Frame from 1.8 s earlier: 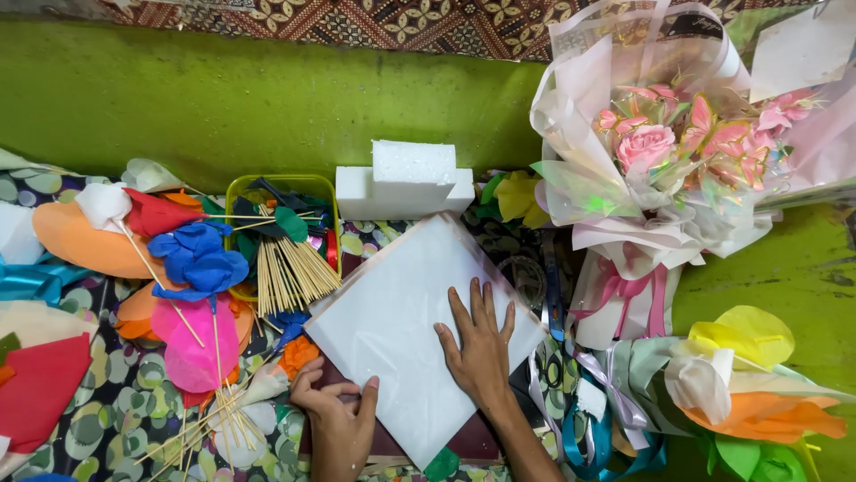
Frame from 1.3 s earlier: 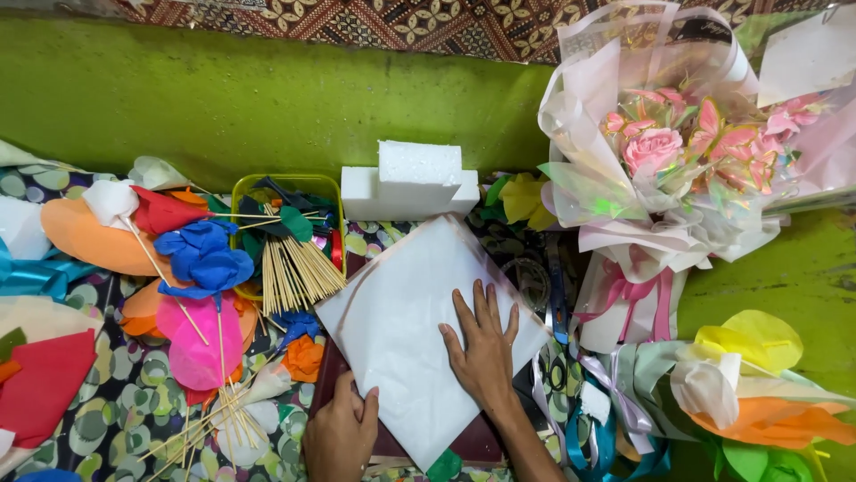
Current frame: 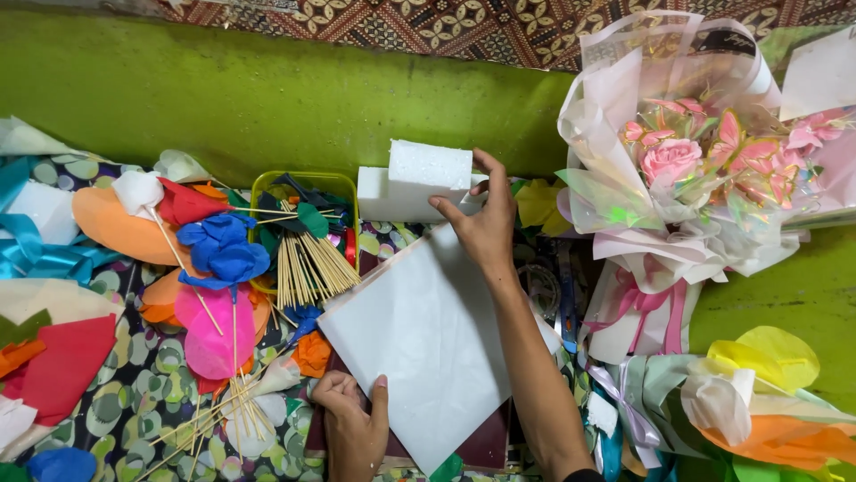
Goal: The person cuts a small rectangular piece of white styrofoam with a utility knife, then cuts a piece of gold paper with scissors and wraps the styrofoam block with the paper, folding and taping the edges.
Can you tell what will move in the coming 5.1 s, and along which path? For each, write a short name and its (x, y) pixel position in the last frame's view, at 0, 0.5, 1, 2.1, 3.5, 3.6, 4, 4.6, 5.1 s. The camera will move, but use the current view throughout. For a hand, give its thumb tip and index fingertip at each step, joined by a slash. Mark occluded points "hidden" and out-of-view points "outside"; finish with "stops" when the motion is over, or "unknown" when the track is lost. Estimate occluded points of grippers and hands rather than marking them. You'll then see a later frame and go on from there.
white styrofoam block: (431, 173) (415, 363) (442, 353) stops
blue utility knife: (567, 308) (567, 308) hidden hidden (471, 375) (466, 377) stops
left hand: (381, 379)/(346, 379) (385, 388)/(350, 336) (437, 354)/(433, 337) stops
right hand: (434, 197)/(476, 153) (433, 373)/(444, 323) (532, 308)/(544, 290) (548, 297)/(561, 265) (475, 390)/(458, 393) (469, 393)/(453, 398) (464, 392)/(451, 400) (466, 390)/(450, 398) (466, 388)/(454, 409)

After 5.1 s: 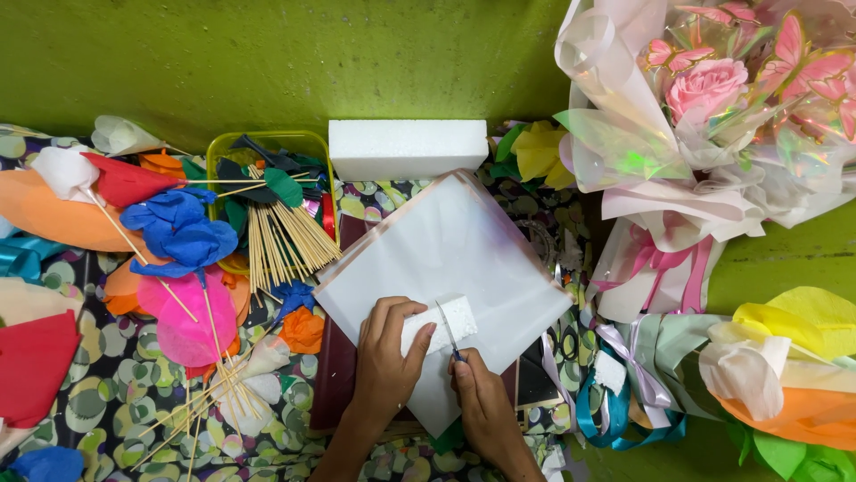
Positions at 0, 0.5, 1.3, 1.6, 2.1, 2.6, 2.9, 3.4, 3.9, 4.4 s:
blue utility knife: (455, 351) (455, 354) (456, 358) (458, 361) (460, 359) (455, 360) (457, 369) (459, 365) (456, 352) (458, 356)
left hand: (428, 325)/(424, 311) (429, 325)/(424, 312) (426, 320)/(421, 310) (427, 320)/(421, 314) (442, 385)/(438, 386) (424, 318)/(415, 306) stops
right hand: (461, 361)/(450, 381) (461, 364)/(451, 388) (458, 369)/(450, 392) (459, 371)/(452, 394) (461, 372)/(452, 392) (459, 371)/(443, 386) (453, 387)/(443, 369) (467, 389)/(453, 411) (459, 371)/(456, 398) (461, 378)/(458, 407)

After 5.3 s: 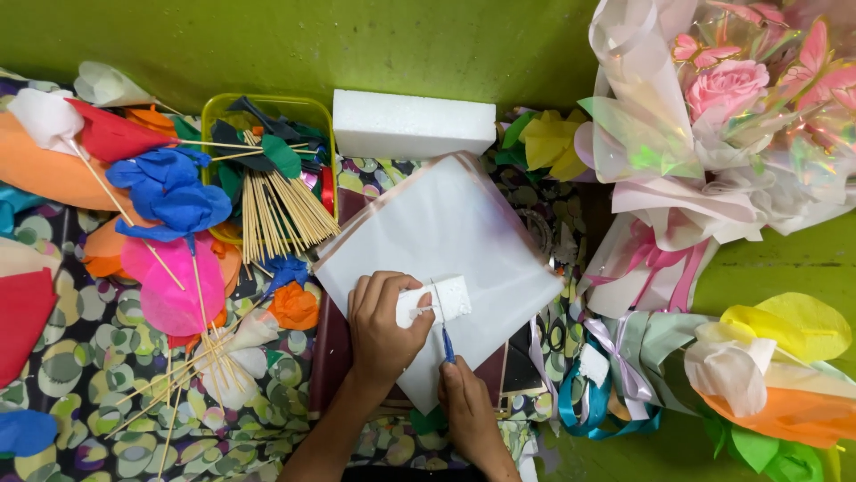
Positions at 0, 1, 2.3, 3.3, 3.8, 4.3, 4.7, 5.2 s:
white styrofoam block: (432, 303) (433, 305) (439, 304) (439, 302) (440, 297) (431, 278) (426, 262) (423, 259)
blue utility knife: (447, 341) (445, 346) (444, 332) (446, 351) (449, 359) (450, 363) (455, 362) (449, 335)
left hand: (422, 296)/(415, 288) (422, 296)/(415, 289) (426, 297)/(420, 290) (430, 295)/(418, 290) (429, 292)/(418, 282) (413, 246)/(409, 251) (399, 259)/(410, 266) (420, 261)/(404, 239)
right hand: (448, 362)/(444, 391) (446, 367)/(441, 395) (446, 345)/(444, 374) (451, 369)/(451, 400) (452, 377)/(449, 409) (455, 383)/(452, 415) (458, 383)/(455, 414) (451, 353)/(451, 383)

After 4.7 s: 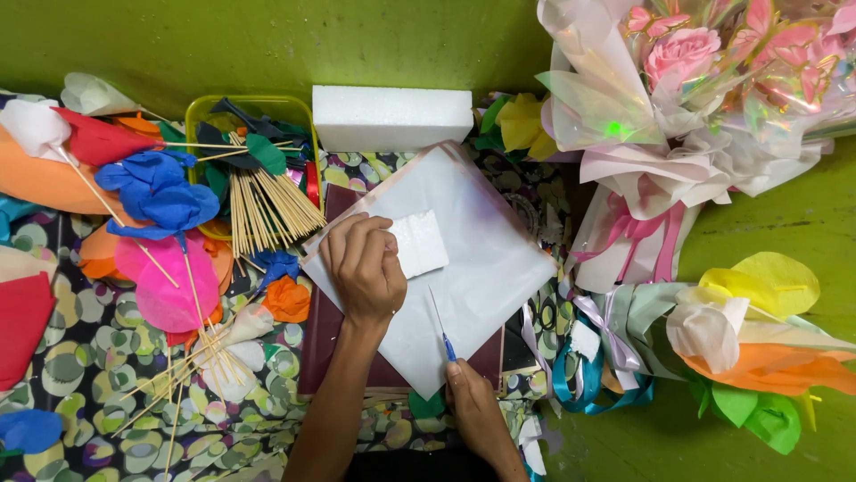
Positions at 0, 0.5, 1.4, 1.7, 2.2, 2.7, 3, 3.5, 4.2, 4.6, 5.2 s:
white styrofoam block: (409, 246) (408, 245) (407, 261) (400, 276) (394, 283) (372, 274) (397, 244) (337, 75) (344, 75) stops
small white styrofoam piece: hidden hidden hidden (444, 268) (460, 273) (487, 269) (501, 277) (492, 283) (491, 288) (482, 286) (378, 276)
blue utility knife: (447, 344) (439, 318) (488, 255) (479, 227) (479, 227) (479, 227) (479, 227) (479, 227) (479, 227) (479, 227) (490, 255)
left hand: (382, 245)/(393, 252) (405, 248)/(389, 228) (423, 291)/(391, 243) (427, 308)/(393, 257) (427, 321)/(385, 262) (408, 301)/(381, 255) (435, 271)/(397, 209) (356, 120)/(352, 55) (357, 121)/(362, 64) (449, 238)/(412, 178) (387, 303)/(339, 261)
right hand: (452, 365)/(451, 396) (443, 336)/(444, 366) (477, 279)/(497, 256) (455, 274)/(451, 248) (482, 274)/(456, 258) (520, 265)/(484, 252) (525, 281)/(501, 265) (504, 286)/(489, 271) (503, 290)/(490, 275) (496, 299)/(479, 272) (480, 291)/(511, 264)

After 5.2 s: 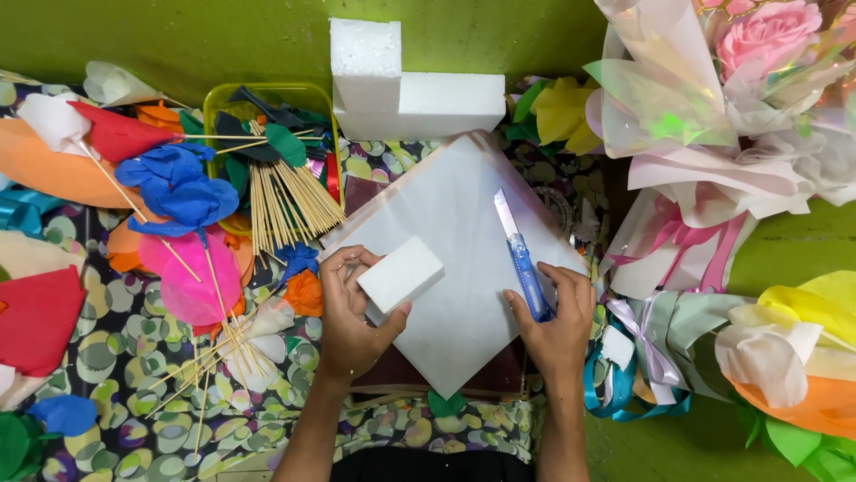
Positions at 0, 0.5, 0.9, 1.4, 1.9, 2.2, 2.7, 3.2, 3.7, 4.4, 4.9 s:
small white styrofoam piece: (400, 276) (413, 287) (420, 291) (426, 296) (427, 295) (427, 295) (430, 295) (428, 295) (431, 293) hidden hidden
blue utility knife: (520, 257) (538, 242) (532, 237) (538, 210) (526, 212) (457, 188) stops
gold paper sheet: hidden hidden hidden hidden hidden hidden hidden hidden hidden (457, 248) (439, 247)
left hand: (409, 304)/(360, 259) (416, 309)/(396, 271) (418, 313)/(406, 275) (414, 315)/(420, 278) (414, 315)/(419, 278) (415, 314)/(420, 278) (418, 314)/(422, 277) (417, 315)/(420, 278) (422, 313)/(422, 276) (445, 354)/(426, 278) (379, 301)/(374, 276)
right hand: (508, 291)/(542, 265) (537, 263)/(553, 249) (533, 261)/(552, 239) (556, 239)/(565, 230) (536, 238)/(555, 223) (559, 195)/(606, 174) (573, 173)/(603, 170) (557, 175)/(592, 168) (526, 195)/(557, 175) (440, 368)/(432, 322) (445, 342)/(441, 330)

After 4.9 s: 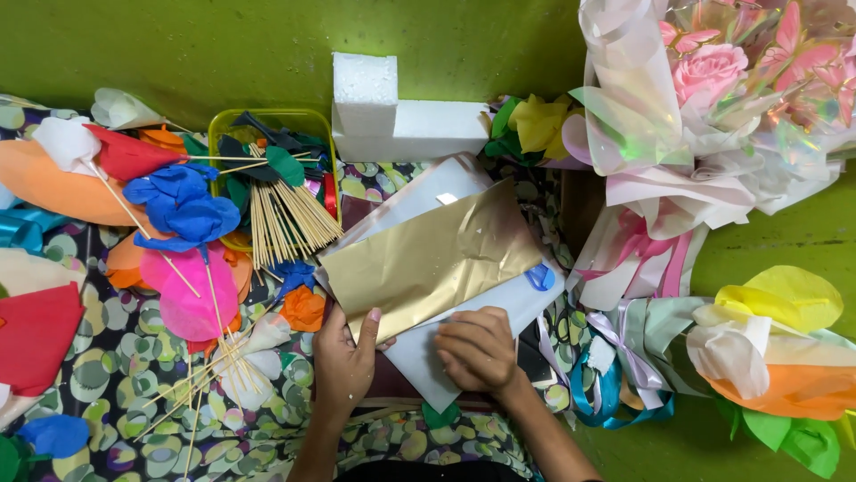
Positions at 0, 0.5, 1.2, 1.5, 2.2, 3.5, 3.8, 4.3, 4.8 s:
gold paper sheet: (432, 261) (440, 263) (441, 269) (440, 268) (446, 270) (456, 275) (458, 279) (452, 278) (446, 273)
black-handled scissors: (563, 332) (568, 333) (573, 335) (575, 335) (588, 358) (460, 402) (444, 392) (432, 374) (430, 370)
left hand: (376, 313)/(370, 291) (392, 316)/(352, 289) (406, 332)/(382, 301) (384, 314)/(385, 302) (412, 329)/(395, 301) (404, 328)/(357, 297) (405, 327)/(371, 300) (396, 330)/(367, 306) (396, 321)/(365, 300)
right hand: (440, 351)/(436, 341) (557, 339)/(564, 327) (563, 339)/(573, 339) (580, 355)/(591, 347) (588, 382)/(607, 374) (463, 432)/(457, 443) (440, 414)/(438, 428) (428, 396)/(433, 414) (425, 397)/(443, 418)

